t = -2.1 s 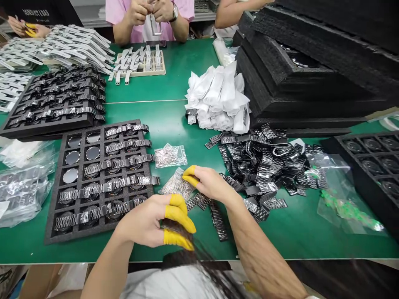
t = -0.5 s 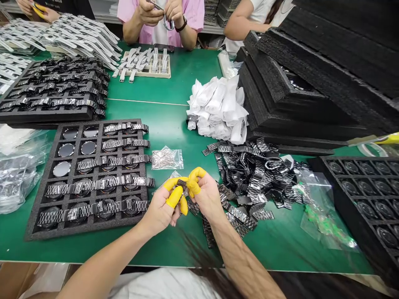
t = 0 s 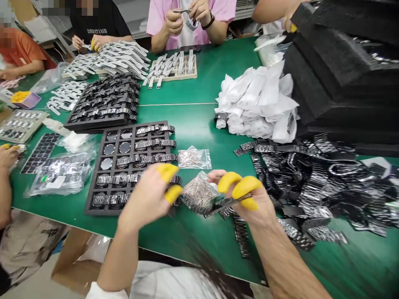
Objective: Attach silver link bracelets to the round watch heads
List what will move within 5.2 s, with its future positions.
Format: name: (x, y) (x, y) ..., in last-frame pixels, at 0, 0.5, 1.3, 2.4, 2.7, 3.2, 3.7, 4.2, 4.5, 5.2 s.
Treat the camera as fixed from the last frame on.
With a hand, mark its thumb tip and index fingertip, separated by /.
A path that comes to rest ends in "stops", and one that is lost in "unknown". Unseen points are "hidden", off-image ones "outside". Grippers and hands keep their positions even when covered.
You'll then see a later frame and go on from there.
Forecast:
dark metal link bracelet: (215, 205) (223, 212) (213, 204) (203, 205) (205, 206) (205, 206) (204, 193) (202, 194) (170, 177) (174, 179)
round black watch head: (106, 164) (107, 163) (183, 159) (197, 174) (198, 181) (198, 182) (182, 173) (201, 185) (166, 162) (172, 166)
left hand: (172, 180)/(175, 170) (108, 166)/(105, 166) (182, 161)/(173, 157) (190, 184)/(209, 173) (199, 187)/(210, 177) (201, 187)/(211, 179) (188, 172)/(182, 167) (209, 189)/(201, 180) (183, 160)/(176, 160) (188, 168)/(182, 161)
right hand: (237, 197)/(234, 200) (235, 194)/(224, 198) (210, 181)/(204, 188) (203, 179)/(201, 188) (202, 179)/(200, 188) (201, 180)/(198, 188) (198, 190)/(189, 187) (211, 171)/(208, 172) (208, 185)/(205, 181) (211, 176)/(207, 178)

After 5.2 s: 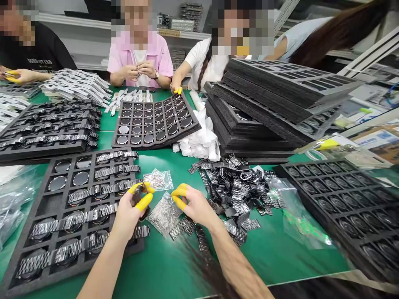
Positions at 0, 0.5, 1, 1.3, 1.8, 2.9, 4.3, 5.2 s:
dark metal link bracelet: (142, 208) (153, 208) (163, 208) (170, 209) (164, 224) (171, 225) (163, 230) (99, 192)
round black watch head: (140, 195) (160, 206) (159, 207) (159, 214) (150, 199) (161, 203) (160, 211) (84, 199)
left hand: (154, 194)/(149, 188) (167, 209)/(166, 192) (163, 210)/(166, 193) (167, 216)/(173, 202) (154, 202)/(161, 190) (163, 211)/(173, 195) (162, 209)/(171, 200) (106, 193)/(105, 184)
right hand: (175, 197)/(172, 200) (178, 201)/(174, 203) (177, 199)/(172, 202) (173, 209)/(174, 196) (177, 200)/(170, 209) (167, 203)/(166, 212) (169, 209)/(167, 219) (195, 180)/(194, 172)

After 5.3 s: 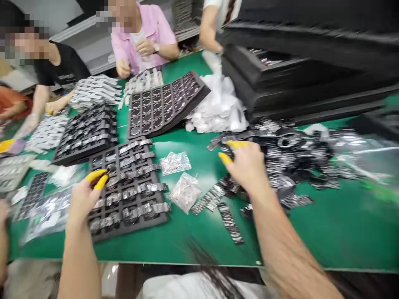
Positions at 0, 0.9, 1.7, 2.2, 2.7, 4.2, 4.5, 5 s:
dark metal link bracelet: (211, 198) (202, 202) (184, 201) (176, 229) (173, 199) (165, 197) (164, 197) (165, 219)
left hand: (105, 180)/(105, 173) (99, 189)/(98, 185) (182, 204)/(197, 195) (198, 252)/(196, 258) (185, 185)/(191, 192) (174, 182)/(181, 185) (176, 183)/(184, 188) (179, 210)/(191, 199)
right hand: (219, 154)/(223, 146) (211, 200)/(208, 197) (195, 207)/(201, 202) (196, 178)/(194, 177) (197, 173)/(196, 173) (185, 182)/(182, 183) (182, 184)/(183, 182) (194, 201)/(197, 202)

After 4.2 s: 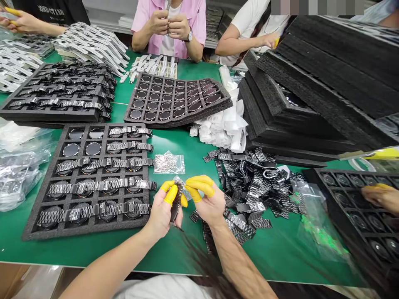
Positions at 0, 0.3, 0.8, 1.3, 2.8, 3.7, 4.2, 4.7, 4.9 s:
dark metal link bracelet: (176, 202) (176, 201) (184, 228) (201, 226) (177, 215) (179, 217) (150, 189) (165, 193) (157, 191)
round black watch head: (93, 149) (93, 149) (93, 149) (92, 148) (171, 190) (169, 193) (122, 165) (160, 181) (151, 176)
left hand: (179, 184)/(178, 188) (182, 186)/(182, 191) (187, 220)/(196, 208) (98, 153)/(97, 152) (158, 191)/(184, 182) (175, 197)/(185, 189) (141, 164)/(130, 164) (174, 181)/(168, 175) (165, 175)/(164, 170)
right hand: (188, 186)/(184, 187) (186, 189)/(186, 186) (205, 213)/(200, 212) (207, 220)/(197, 221) (175, 193)/(172, 202) (177, 191)/(172, 199) (158, 214)/(158, 214) (190, 179)/(187, 174) (190, 181)/(187, 177)

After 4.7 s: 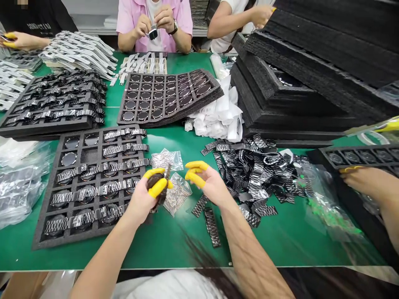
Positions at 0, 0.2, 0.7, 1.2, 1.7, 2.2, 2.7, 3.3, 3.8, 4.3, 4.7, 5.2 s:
dark metal link bracelet: (162, 193) (152, 192) (172, 183) (175, 184) (170, 211) (165, 215) (170, 200) (170, 199) (172, 200) (173, 202) (175, 204) (169, 189)
round black watch head: (155, 181) (144, 177) (165, 189) (168, 191) (169, 200) (167, 197) (154, 183) (166, 189) (168, 189) (169, 185) (169, 190) (155, 189)
left hand: (169, 180)/(165, 174) (158, 175)/(159, 169) (168, 190)/(171, 172) (166, 192)/(173, 173) (188, 205)/(187, 191) (185, 204)/(182, 193) (167, 185)/(167, 171) (156, 191)/(176, 178) (157, 189)/(177, 177) (165, 191)/(178, 175) (170, 194)/(179, 182) (159, 179)/(154, 169)
right hand: (186, 175)/(184, 170) (189, 177)/(186, 174) (186, 174)/(189, 175) (182, 179)/(183, 173) (184, 192)/(178, 181) (186, 183)/(178, 189) (191, 179)/(184, 185) (171, 195)/(168, 202) (172, 193)/(170, 202) (174, 187)/(173, 195) (171, 191)/(174, 198) (174, 193)/(177, 192)

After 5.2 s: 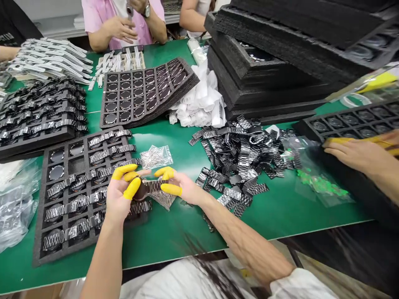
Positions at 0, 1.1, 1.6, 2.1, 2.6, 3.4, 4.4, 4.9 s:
dark metal link bracelet: (155, 187) (88, 160) (84, 164) (90, 161) (86, 162) (75, 165) stops
round black watch head: (140, 190) (77, 163) (74, 167) (81, 164) (78, 166) (71, 168) stops
dark metal link bracelet: hidden hidden hidden hidden hidden (210, 191) (183, 200) (177, 204)
left hand: (143, 179)/(140, 170) (79, 163)/(81, 156) (81, 169)/(74, 165) (91, 165)/(92, 157) (113, 164)/(111, 150) (206, 211)/(200, 180) (180, 186)/(189, 193) (184, 187)/(187, 187)
right hand: (160, 190)/(166, 188) (222, 154)/(221, 151) (223, 154)/(222, 152) unknown

